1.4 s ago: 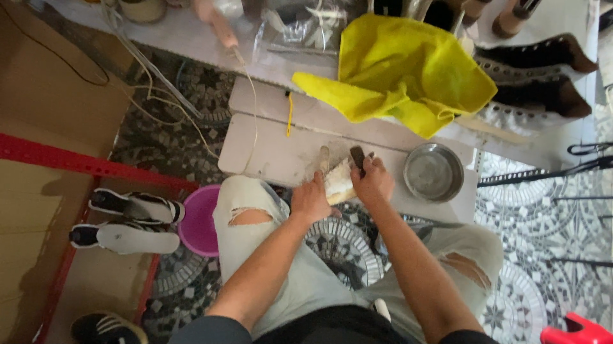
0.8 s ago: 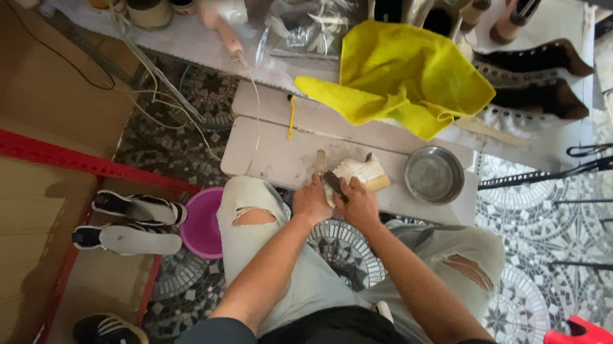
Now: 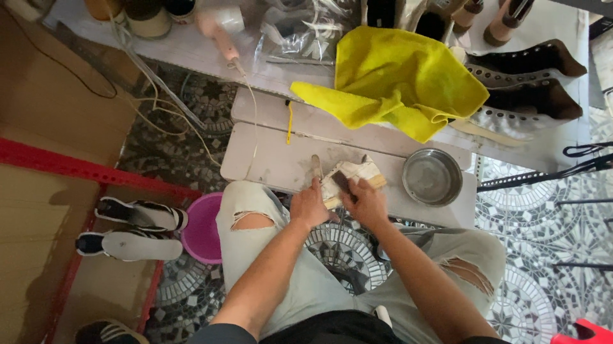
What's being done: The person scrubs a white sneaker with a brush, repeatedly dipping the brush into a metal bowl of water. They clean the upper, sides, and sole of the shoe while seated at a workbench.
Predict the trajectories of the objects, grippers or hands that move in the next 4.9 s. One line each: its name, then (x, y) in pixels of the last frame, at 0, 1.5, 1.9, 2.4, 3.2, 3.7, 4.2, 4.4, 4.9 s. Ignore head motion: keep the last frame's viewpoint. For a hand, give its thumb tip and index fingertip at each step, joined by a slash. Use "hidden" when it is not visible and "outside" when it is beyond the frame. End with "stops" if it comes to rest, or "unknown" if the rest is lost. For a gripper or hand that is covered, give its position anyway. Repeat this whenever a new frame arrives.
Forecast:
dark scrubbing brush: (343, 183) (344, 187) (372, 175) (381, 175) (351, 191) (358, 186) (347, 186) (369, 173) (369, 176)
left hand: (327, 208)/(315, 178) (329, 207)/(324, 179) (331, 212)/(324, 183) (331, 211)/(325, 180) (329, 207)/(324, 180) (332, 209)/(324, 181) (328, 202)/(323, 187) (329, 203)/(326, 189) (326, 204)/(324, 197)
right hand: (342, 194)/(348, 181) (343, 199)/(351, 186) (367, 183)/(374, 184) (375, 182)/(384, 183) (346, 200)/(360, 190) (353, 200)/(366, 190) (341, 196)/(356, 187) (359, 189)/(373, 180) (358, 191)/(366, 189)

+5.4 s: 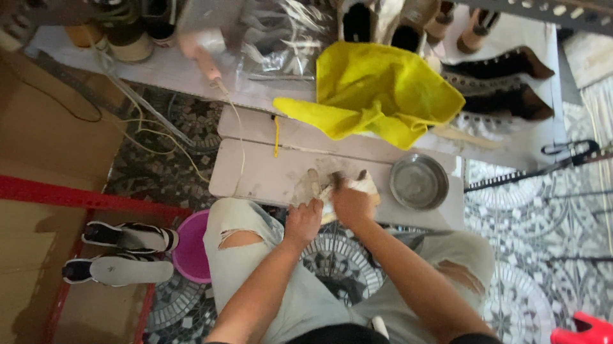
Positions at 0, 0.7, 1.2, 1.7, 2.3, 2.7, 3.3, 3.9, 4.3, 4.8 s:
dark scrubbing brush: (338, 183) (367, 193) (371, 189) (360, 188) (332, 198) (342, 191) (372, 189) (343, 201) (359, 197) (427, 195)
left hand: (318, 214)/(316, 205) (319, 224)/(314, 210) (321, 224)/(315, 207) (318, 223)/(313, 208) (318, 223)/(310, 204) (319, 221)/(307, 207) (319, 221)/(309, 205) (314, 212)/(305, 196) (318, 218)/(311, 203) (338, 216)/(317, 187)
right hand: (334, 195)/(346, 184) (357, 207)/(365, 208) (364, 195)/(380, 192) (353, 196)/(365, 195) (330, 211)/(342, 194) (336, 205)/(346, 198) (367, 195)/(383, 191) (341, 214)/(352, 202) (356, 205)/(367, 200) (428, 192)/(419, 215)

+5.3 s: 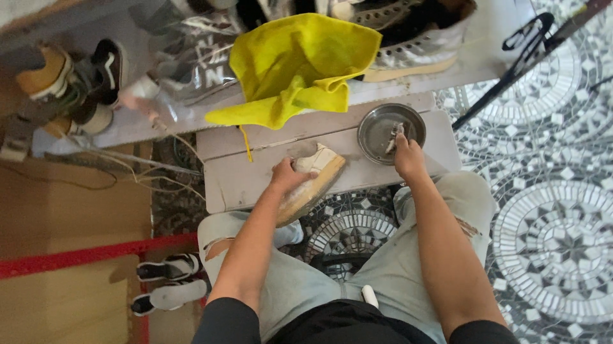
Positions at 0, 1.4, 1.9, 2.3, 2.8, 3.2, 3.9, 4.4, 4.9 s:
white sneaker with tan sole: (310, 180) (312, 175) (308, 167) (310, 164) (314, 183) (315, 189) (322, 189) stops
dark scrubbing brush: (397, 137) (395, 130) (386, 134) (391, 130) (360, 150) (353, 151) (333, 163) (328, 162) (334, 160)
left hand: (316, 174)/(293, 162) (292, 194)/(301, 184) (295, 188)/(296, 178) (300, 185)/(299, 177) (312, 181)/(305, 178) (321, 167)/(315, 177) (310, 166)/(312, 177) stops
right hand: (399, 133)/(407, 141) (387, 136)/(402, 138) (387, 143)/(399, 139) (384, 138)/(397, 136) (356, 156)/(363, 149) (353, 153)/(358, 149) (333, 169)/(338, 159) (331, 169)/(337, 163) (335, 165)/(342, 163)

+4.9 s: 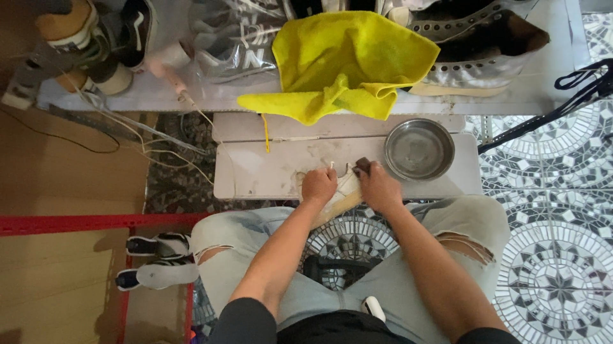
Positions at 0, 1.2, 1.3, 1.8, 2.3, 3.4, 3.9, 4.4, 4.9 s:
white sneaker with tan sole: (341, 194) (316, 198) (314, 183) (319, 162) (318, 170) (319, 167) (319, 171) (322, 175) (330, 168)
dark scrubbing brush: (363, 167) (366, 181) (377, 183) (382, 189) (353, 180) (322, 180) (320, 172) (318, 178) (330, 184)
left hand: (330, 170)/(330, 182) (318, 191)/(310, 186) (318, 192)/(313, 192) (331, 178)/(326, 170) (316, 170)/(319, 167) (310, 182)/(330, 179) (335, 191)/(354, 203) (331, 187)/(353, 196) (313, 179)/(330, 178)
right hand: (364, 173)/(369, 171) (365, 184)/(368, 175) (381, 186)/(382, 177) (379, 194)/(385, 185) (350, 185)/(361, 172) (315, 190)/(336, 171) (314, 183)/(330, 159) (315, 190)/(330, 167) (323, 194)/(343, 173)

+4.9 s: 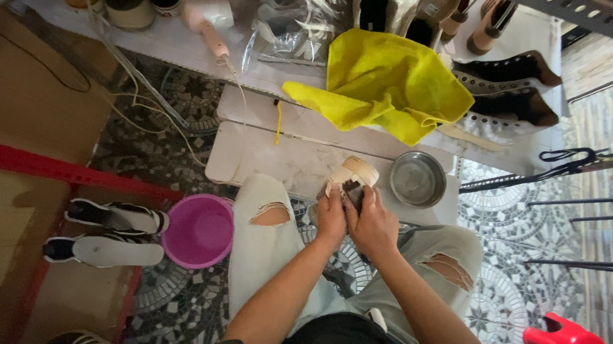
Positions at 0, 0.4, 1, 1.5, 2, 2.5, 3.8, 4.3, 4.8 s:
white sneaker with tan sole: (351, 178) (341, 183) (347, 189) (353, 191) (354, 191) (330, 192) (311, 188) stops
dark scrubbing brush: (353, 194) (372, 190) (378, 193) (384, 182) (374, 183) (424, 186) (345, 189) stops
left hand: (333, 185)/(347, 187) (330, 189)/(329, 188) (340, 199)/(348, 203) (355, 204)/(368, 218) (351, 204)/(355, 218) (307, 168)/(302, 178) (289, 168)/(299, 171) (292, 177)/(298, 180) (285, 180)/(296, 180)
right hand: (348, 202)/(366, 186) (371, 189)/(386, 187) (374, 197)/(387, 193) (375, 193)/(392, 183) (371, 192)/(381, 180) (422, 187)/(427, 191) (344, 197)/(353, 193) (342, 197)/(352, 191) (351, 193)/(351, 193)

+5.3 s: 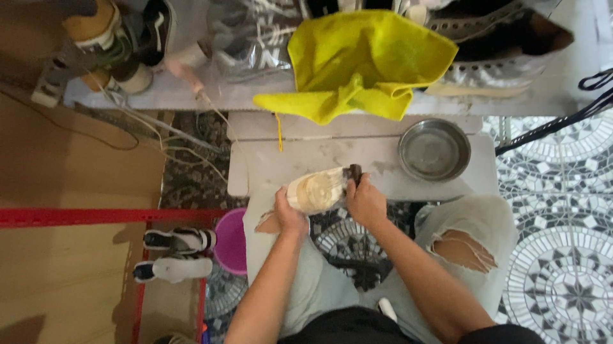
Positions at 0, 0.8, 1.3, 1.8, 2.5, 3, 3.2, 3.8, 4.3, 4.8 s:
dark scrubbing brush: (353, 176) (339, 178) (343, 185) (379, 180) (364, 183) (363, 184) (354, 183) (356, 177) (359, 172) (417, 160)
left hand: (285, 187)/(298, 185) (288, 187)/(299, 193) (288, 189)/(299, 192) (292, 183)/(302, 188) (282, 186)/(298, 181) (284, 187)/(300, 184) (283, 188)/(296, 186) (283, 186)/(297, 181) (281, 185)/(295, 181) (278, 177)/(291, 174)
right hand: (350, 183)/(360, 180) (339, 184)/(350, 177) (341, 193)/(353, 184) (378, 189)/(374, 193) (364, 187)/(367, 189) (362, 189)/(367, 188) (352, 194)/(363, 189) (356, 185)/(364, 182) (362, 174)/(364, 176) (418, 164)/(425, 169)

